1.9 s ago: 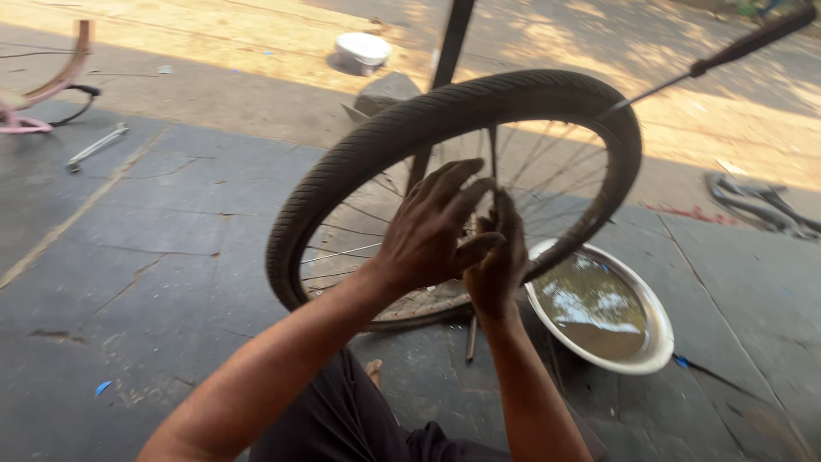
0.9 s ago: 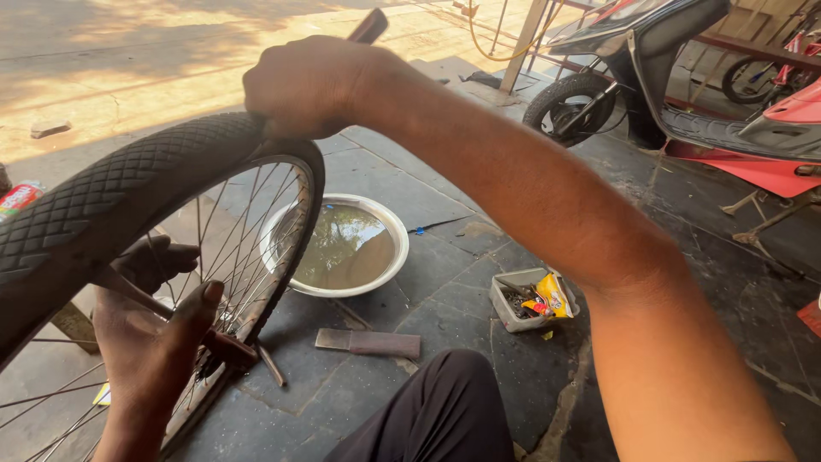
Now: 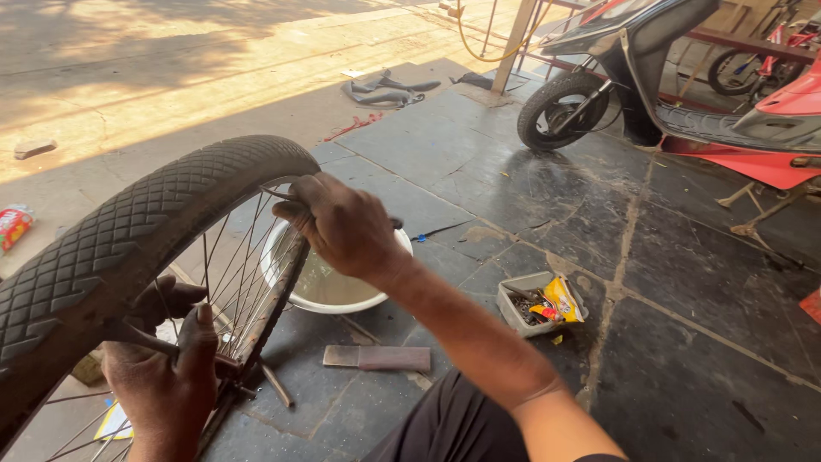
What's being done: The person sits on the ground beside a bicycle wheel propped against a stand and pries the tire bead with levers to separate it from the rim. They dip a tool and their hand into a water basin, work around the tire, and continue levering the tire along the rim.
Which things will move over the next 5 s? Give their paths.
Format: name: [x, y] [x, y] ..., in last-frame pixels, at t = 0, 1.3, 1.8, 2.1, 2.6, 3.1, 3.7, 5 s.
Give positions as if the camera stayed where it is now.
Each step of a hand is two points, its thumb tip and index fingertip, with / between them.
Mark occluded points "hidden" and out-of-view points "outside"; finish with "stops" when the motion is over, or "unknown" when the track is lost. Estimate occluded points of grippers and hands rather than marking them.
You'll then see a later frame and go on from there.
bicycle wheel with black tire: [141, 321] [143, 335] [89, 411] [90, 418] [72, 418] [61, 401] [59, 395] hidden
dark-handled tire lever: [336, 209] [337, 144] [350, 95] [362, 98] [320, 65] [339, 164] [237, 174] hidden
red-handled screwdriver: [177, 352] [211, 340] [263, 313] [268, 311] [306, 330] [259, 452] stops
left hand: [203, 310]/[166, 292] [226, 311]/[129, 272] [254, 301]/[179, 255] [262, 300]/[186, 261] [283, 318]/[181, 259] [222, 295]/[138, 258] [195, 291]/[79, 249] unknown
right hand: [274, 210]/[291, 190] [251, 182]/[278, 163] [288, 161]/[320, 134] [298, 156]/[324, 133] [293, 121]/[304, 115] [255, 168]/[276, 157] [219, 162]/[225, 179] unknown

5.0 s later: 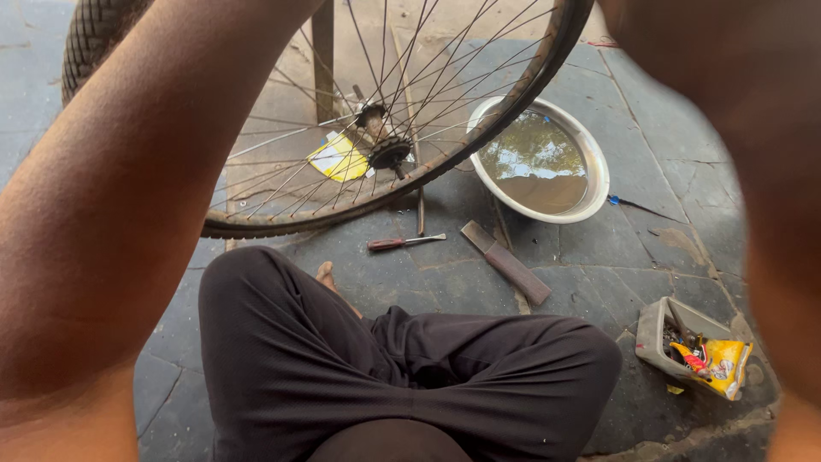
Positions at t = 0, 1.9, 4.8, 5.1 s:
red-handled screwdriver: [405, 241] [397, 254] [493, 200] [512, 185]

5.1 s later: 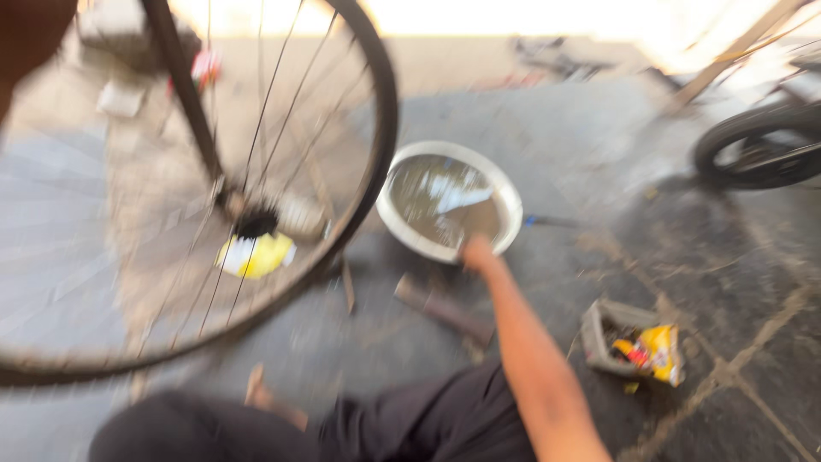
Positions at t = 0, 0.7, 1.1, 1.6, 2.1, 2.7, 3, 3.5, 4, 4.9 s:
bicycle wheel with black tire: [192, 180] [196, 175] [182, 177] [162, 180] [155, 184] [145, 180] [158, 197] [197, 238] [183, 227] [197, 229]
dark-handled tire lever: hidden outside outside outside outside outside outside outside [514, 73] hidden
red-handled screwdriver: [432, 227] [478, 164] [379, 56] outside outside [197, 135] [247, 154] [330, 211] [329, 201] [280, 176]
left hand: [191, 25]/outside [108, 18]/outside [52, 5]/outside outside [7, 15]/outside [110, 160]/outside [264, 177]/[199, 112] [344, 237]/[296, 147] [346, 224]/[290, 144] [301, 179]/[289, 148]
right hand: [451, 257]/[458, 257] [489, 176]/[476, 161] [429, 97]/[406, 57] outside outside [196, 169]/[200, 110] [244, 200]/[254, 140] [456, 24]/[479, 7] [428, 57]/[447, 57] [406, 159]/[398, 168]

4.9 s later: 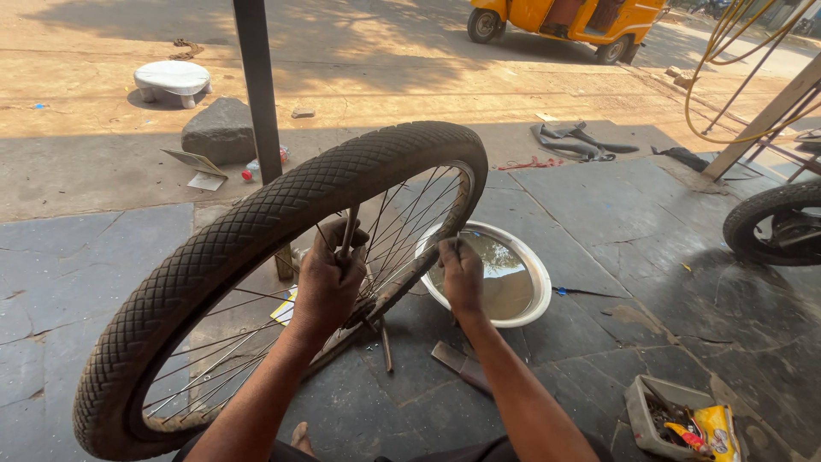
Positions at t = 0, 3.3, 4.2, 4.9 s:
bicycle wheel with black tire: [282, 290] [300, 256] [276, 246] [277, 253]
dark-handled tire lever: hidden hidden [423, 362] [414, 163]
red-handled screwdriver: [345, 250] [350, 382] stops
left hand: [362, 253]/[355, 229] [247, 206]/[181, 164] [208, 180]/[140, 161] [254, 160]/[186, 155]

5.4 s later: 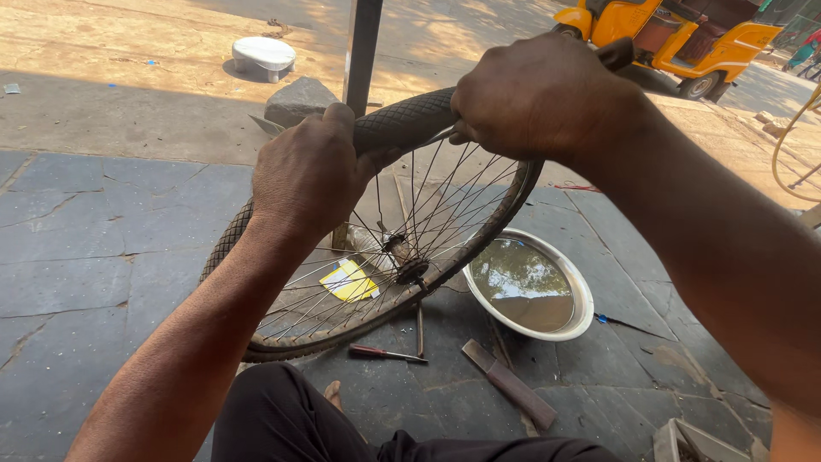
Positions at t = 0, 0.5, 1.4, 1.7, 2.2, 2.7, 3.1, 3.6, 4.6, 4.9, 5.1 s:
bicycle wheel with black tire: [375, 231] [388, 232] [375, 221] [359, 222] [391, 222] [380, 211] [391, 223] [384, 220] [344, 239] [355, 235] [340, 217]
dark-handled tire lever: [532, 92] [449, 127] [481, 218] [498, 173] [488, 126] [456, 256] [513, 135] [513, 181] [533, 167] [509, 140] [442, 263]
left hand: [394, 157]/[345, 139] [401, 171]/[353, 161] [306, 193]/[259, 171] [328, 160]/[285, 144] [396, 161]/[362, 140] [364, 139]/[317, 99] [407, 162]/[354, 141] [400, 150]/[353, 134] [377, 178]/[325, 142] [364, 161]/[329, 137] [365, 120]/[319, 91]
right hand: [470, 131]/[484, 119] [433, 149]/[459, 125] [469, 221]/[472, 216] [478, 180]/[488, 175] [476, 138]/[493, 120] [447, 241]/[446, 243] [491, 141]/[512, 134] [459, 172]/[464, 178] [519, 177]/[521, 173] [483, 156]/[503, 149] [422, 220]/[422, 223]

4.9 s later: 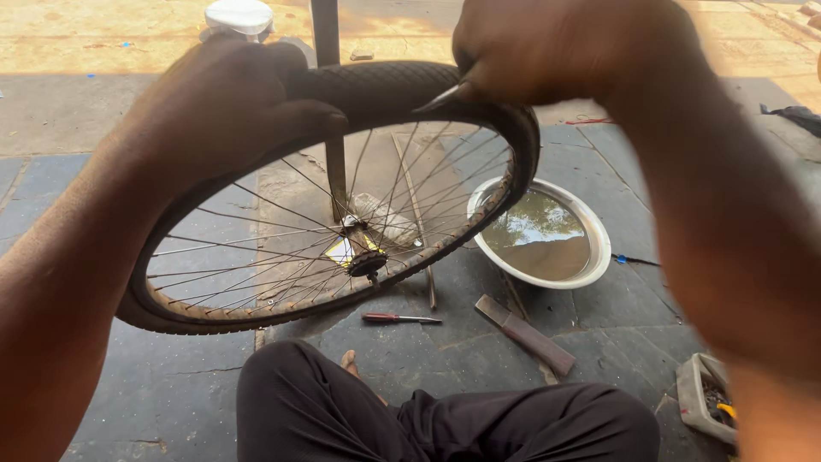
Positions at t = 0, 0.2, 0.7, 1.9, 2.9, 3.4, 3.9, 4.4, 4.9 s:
bicycle wheel with black tire: [333, 203] [318, 184] [308, 195] [323, 199] [304, 184] [301, 192] [328, 203] [319, 172] [326, 173]
dark-handled tire lever: [494, 71] [439, 221] [490, 78] [460, 100] [496, 333] [481, 323] [552, 111] [446, 260] [459, 68]
left hand: [329, 118]/[288, 95] [326, 69]/[269, 40] [376, 87]/[304, 69] [280, 121]/[218, 109] [135, 185]/[110, 188] [356, 98]/[279, 54] [357, 115]/[293, 85] [310, 7]/outside [269, 73]/[210, 29]
right hand: [464, 94]/[488, 83] [411, 177]/[414, 180] [470, 86]/[472, 75] [425, 115]/[452, 119] [491, 315]/[482, 326] [462, 315]/[463, 315] [522, 118]/[522, 112] [436, 238]/[439, 231] [433, 84]/[438, 76]

